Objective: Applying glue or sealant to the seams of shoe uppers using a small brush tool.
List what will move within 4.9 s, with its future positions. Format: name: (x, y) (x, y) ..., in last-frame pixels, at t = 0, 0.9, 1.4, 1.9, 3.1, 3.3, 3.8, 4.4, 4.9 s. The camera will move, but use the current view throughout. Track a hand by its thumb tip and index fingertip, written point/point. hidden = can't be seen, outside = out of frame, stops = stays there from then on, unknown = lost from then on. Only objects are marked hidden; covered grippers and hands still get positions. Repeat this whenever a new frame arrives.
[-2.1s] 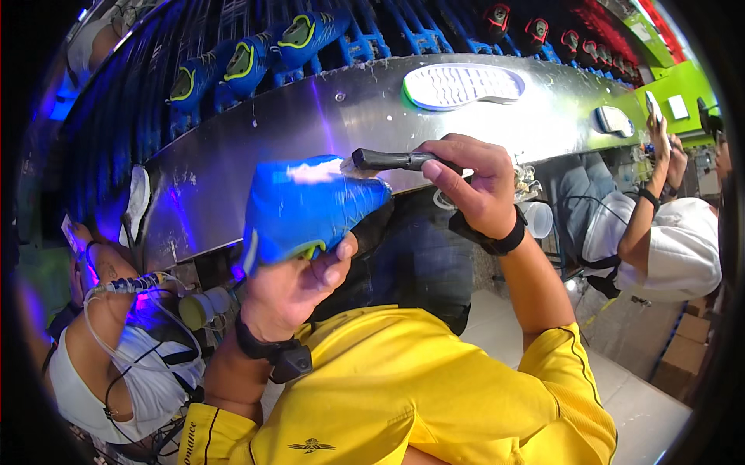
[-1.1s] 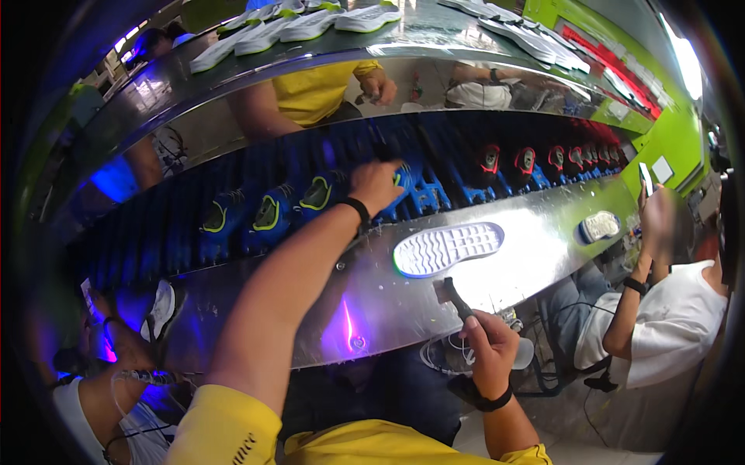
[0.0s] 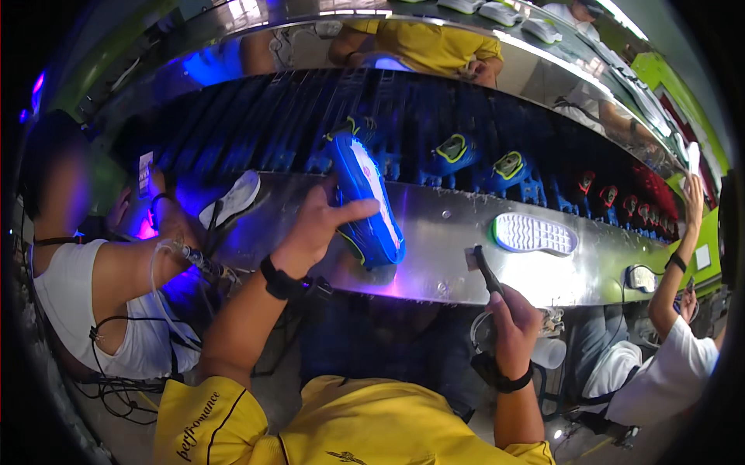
black glue brush: (489, 277) (396, 276) (387, 309) (396, 318) (412, 253) (403, 253) (401, 272) (420, 275) (421, 287)
blue shoe upper: (367, 203) (342, 303) (345, 304) (354, 300) (370, 230) (365, 220) (354, 215) (368, 269) (369, 275)
left hand: (371, 207)/(365, 174) (353, 318)/(342, 288) (354, 313)/(341, 287) (362, 314)/(356, 277) (365, 259)/(364, 216) (368, 253)/(358, 214) (352, 257)/(344, 194) (372, 288)/(366, 238) (371, 285)/(369, 241)
right hand: (493, 297)/(493, 291) (406, 288)/(408, 287) (402, 324)/(400, 319) (412, 338)/(411, 330) (424, 269)/(426, 254) (414, 270)/(414, 256) (411, 286)/(415, 275) (434, 293)/(434, 283) (440, 305)/(442, 292)

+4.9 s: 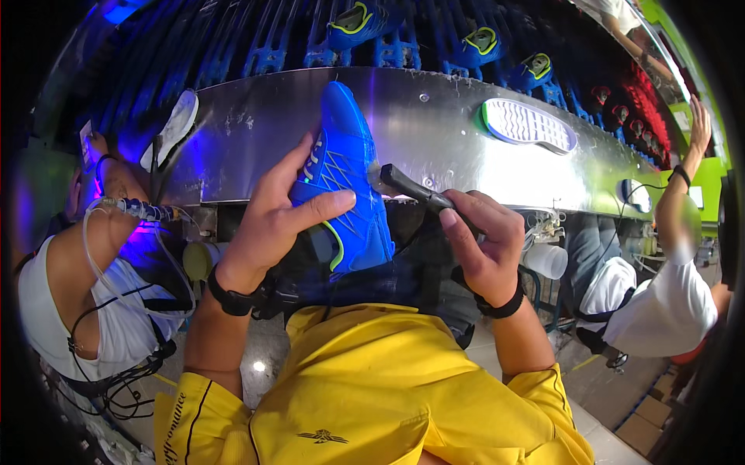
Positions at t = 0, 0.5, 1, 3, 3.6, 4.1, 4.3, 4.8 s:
black glue brush: (417, 192) (424, 210) (439, 192) (453, 156) (530, 159) (533, 183) (540, 165) (546, 147)
blue shoe upper: (347, 184) (341, 168) (347, 164) (378, 200) (424, 95) (453, 49) (471, 49) (471, 49)
left hand: (351, 196)/(341, 135) (340, 169)/(336, 124) (326, 130)/(339, 127) (332, 167)/(395, 193) (417, 78)/(422, 63) (461, 48)/(458, 22) (435, 43)/(442, 10) (315, 173)/(315, 136)
right hand: (443, 215)/(444, 197) (453, 229)/(449, 211) (475, 214)/(474, 195) (477, 163)/(469, 161) (531, 186)/(527, 177) (528, 206)/(530, 191) (536, 195)/(545, 174) (550, 173)/(535, 157)

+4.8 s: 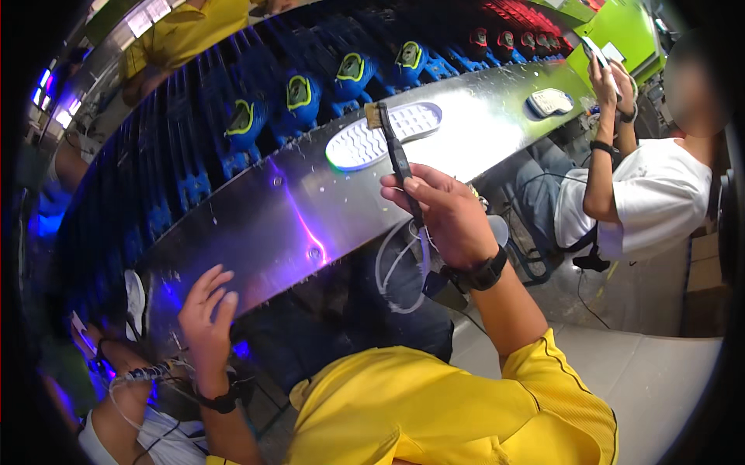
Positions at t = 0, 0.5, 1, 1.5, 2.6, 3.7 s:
black glue brush: (397, 157) (324, 222) (326, 241) (326, 250) (327, 259) (356, 264)
left hand: (232, 296)/(219, 267) (350, 306)/(363, 291) (321, 326)/(349, 310) (311, 322)/(351, 321) (310, 320)/(345, 324) (338, 330)/(352, 315)
right hand: (410, 181)/(396, 171) (341, 248)/(328, 244) (329, 268)/(311, 282) (335, 252)/(304, 272) (327, 284)/(307, 286) (344, 301)/(317, 288)

